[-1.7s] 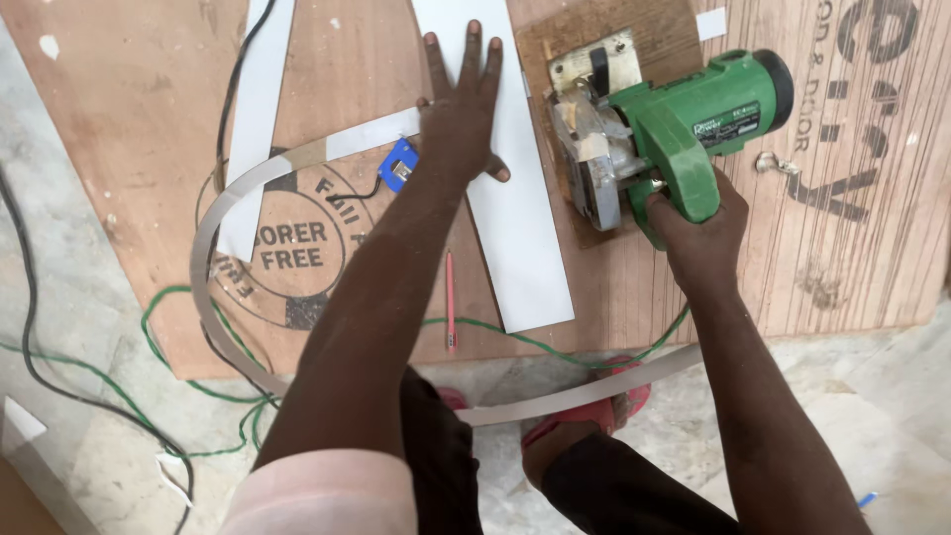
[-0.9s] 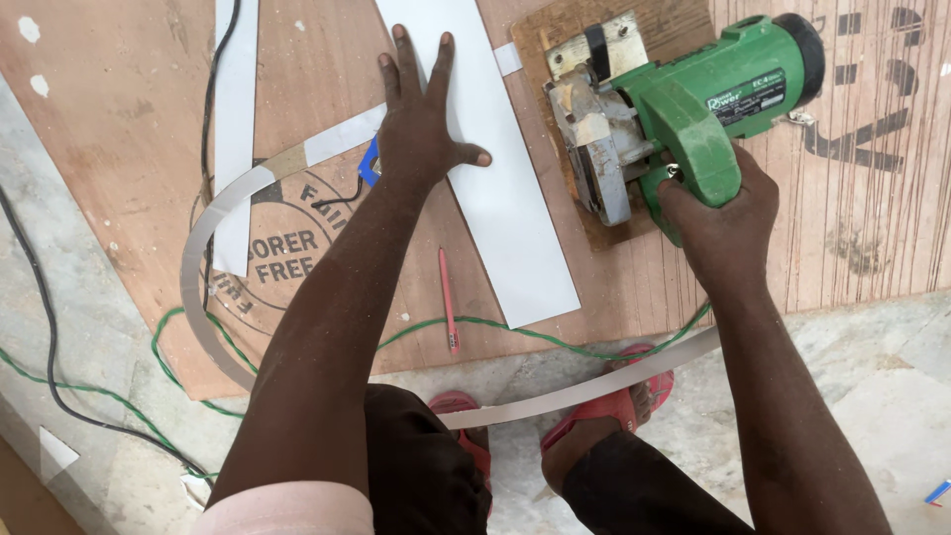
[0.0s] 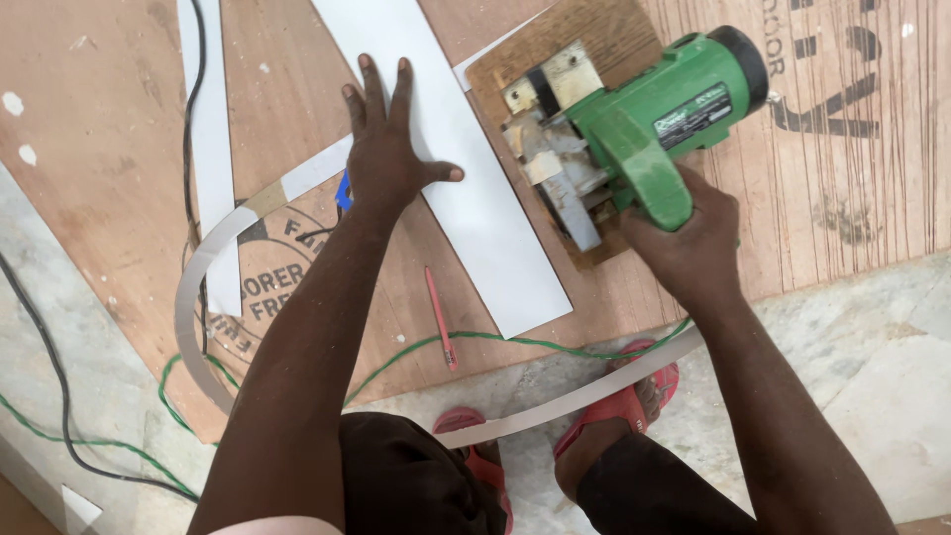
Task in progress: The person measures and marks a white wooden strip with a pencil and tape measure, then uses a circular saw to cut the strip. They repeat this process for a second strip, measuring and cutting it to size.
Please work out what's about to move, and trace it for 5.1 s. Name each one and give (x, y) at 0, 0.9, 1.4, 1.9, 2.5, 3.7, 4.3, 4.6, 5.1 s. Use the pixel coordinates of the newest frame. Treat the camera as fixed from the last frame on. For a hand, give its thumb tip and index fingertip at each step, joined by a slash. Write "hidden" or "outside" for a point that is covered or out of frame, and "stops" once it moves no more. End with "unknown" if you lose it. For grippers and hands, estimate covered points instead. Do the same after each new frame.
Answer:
green circular saw: (624, 134) (613, 139) (609, 142) (607, 142) (606, 140) (610, 136) (603, 137) (581, 134) (552, 121)
left hand: (462, 183)/(399, 60) (460, 183)/(399, 59) (459, 184)/(401, 60) (458, 183)/(399, 59) (457, 183)/(397, 59) (459, 183)/(399, 61) (463, 184)/(396, 66) (461, 191)/(396, 74) (447, 125)/(422, 73)
right hand: (631, 211)/(637, 176) (615, 218)/(620, 184) (613, 216)/(617, 180) (611, 216)/(616, 181) (609, 215)/(615, 180) (612, 208)/(619, 173) (611, 210)/(617, 176) (594, 213)/(598, 186) (568, 194)/(575, 175)

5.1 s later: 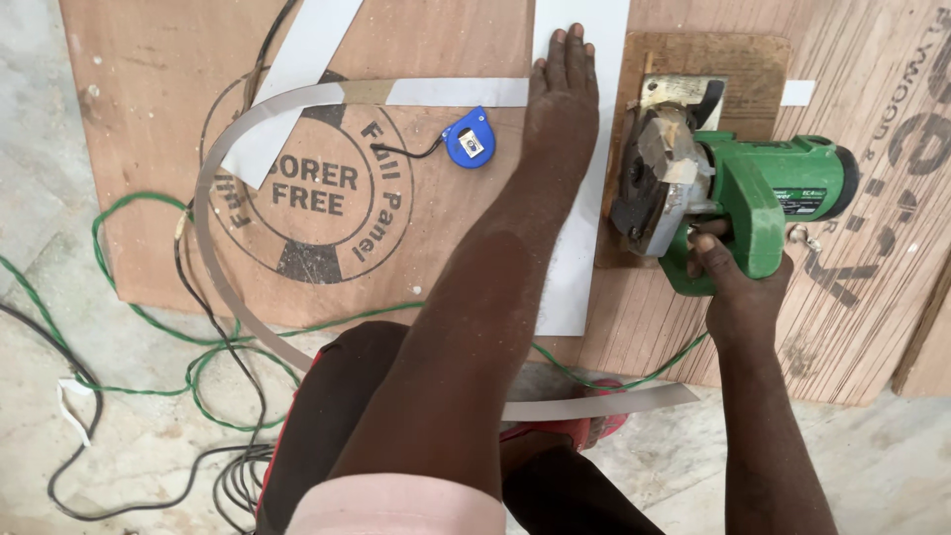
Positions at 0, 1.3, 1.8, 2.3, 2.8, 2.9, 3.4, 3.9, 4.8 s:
green circular saw: (728, 175) (740, 158) (742, 153) (741, 144) (740, 140) (741, 139) (742, 136) (748, 130) (753, 122)
right hand: (701, 240)/(710, 228) (725, 227)/(724, 217) (726, 223)/(727, 212) (727, 214)/(730, 203) (726, 209)/(726, 202) (727, 208)/(727, 202) (731, 205)/(729, 198) (733, 199)/(732, 193) (737, 192)/(736, 186)

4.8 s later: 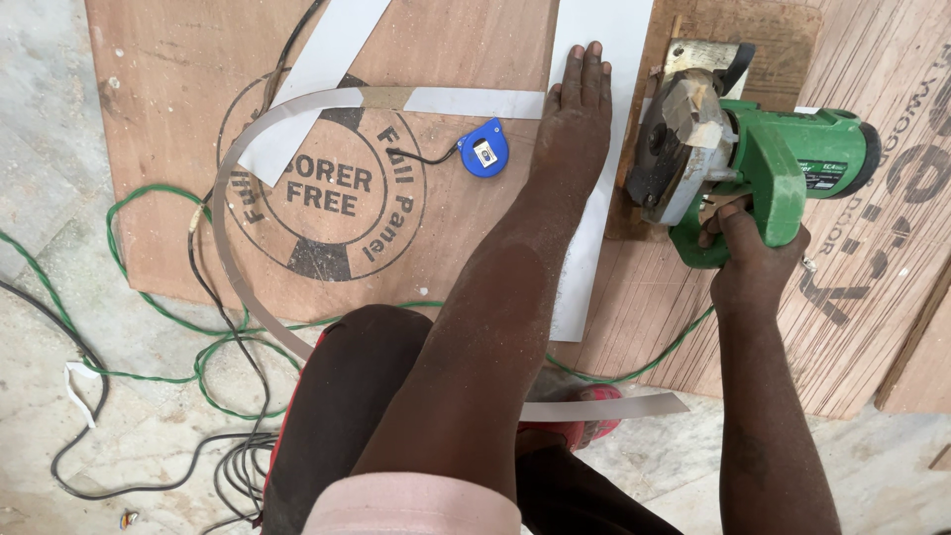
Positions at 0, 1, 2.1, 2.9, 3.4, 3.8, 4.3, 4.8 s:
green circular saw: (749, 146) (749, 138) (748, 133) (749, 127) (753, 124) (757, 121) (787, 111) outside
left hand: (578, 114)/(604, 61) (576, 114)/(606, 60) (574, 128)/(608, 63) (575, 121)/(610, 60) (576, 124)/(613, 58) (577, 119)/(614, 58) (577, 110)/(621, 53) (590, 161)/(646, 37)
right hand: (728, 210)/(728, 205) (732, 202)/(733, 191) (737, 197)/(737, 186) (741, 189)/(745, 179) (745, 189)/(749, 176) (749, 182)/(752, 167) (785, 156)/(791, 134) outside

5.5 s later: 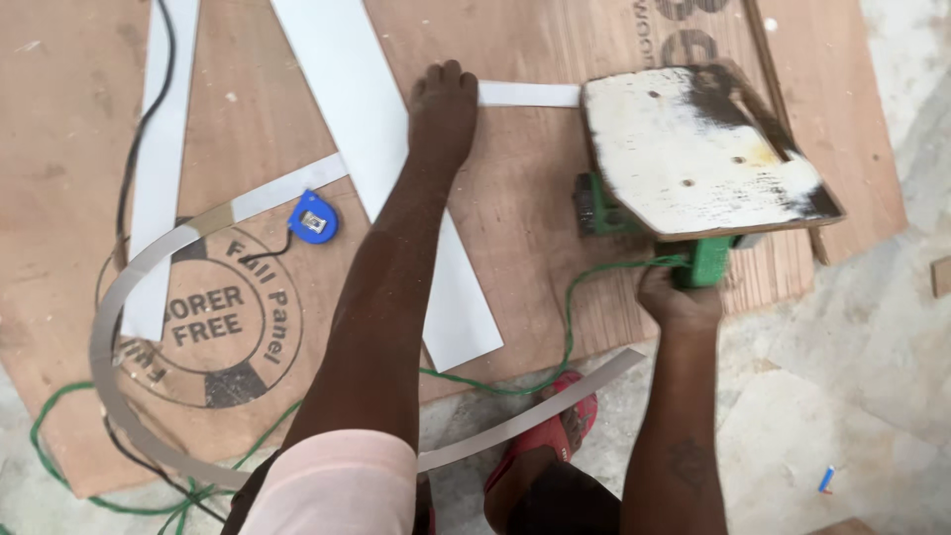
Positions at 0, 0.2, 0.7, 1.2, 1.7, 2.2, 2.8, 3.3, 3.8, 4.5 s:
green circular saw: (695, 166) (707, 175) (687, 160) outside stops
short white strip piece with yellow backing: (528, 94) (520, 88) (457, 181) outside outside outside outside outside outside outside
left hand: (468, 114)/(465, 78) (466, 98)/(466, 89) (441, 225)/(437, 215) outside outside outside outside outside outside outside
right hand: (700, 245)/(693, 236) (694, 256)/(687, 241) (690, 248)/(665, 234) outside outside outside outside outside outside outside

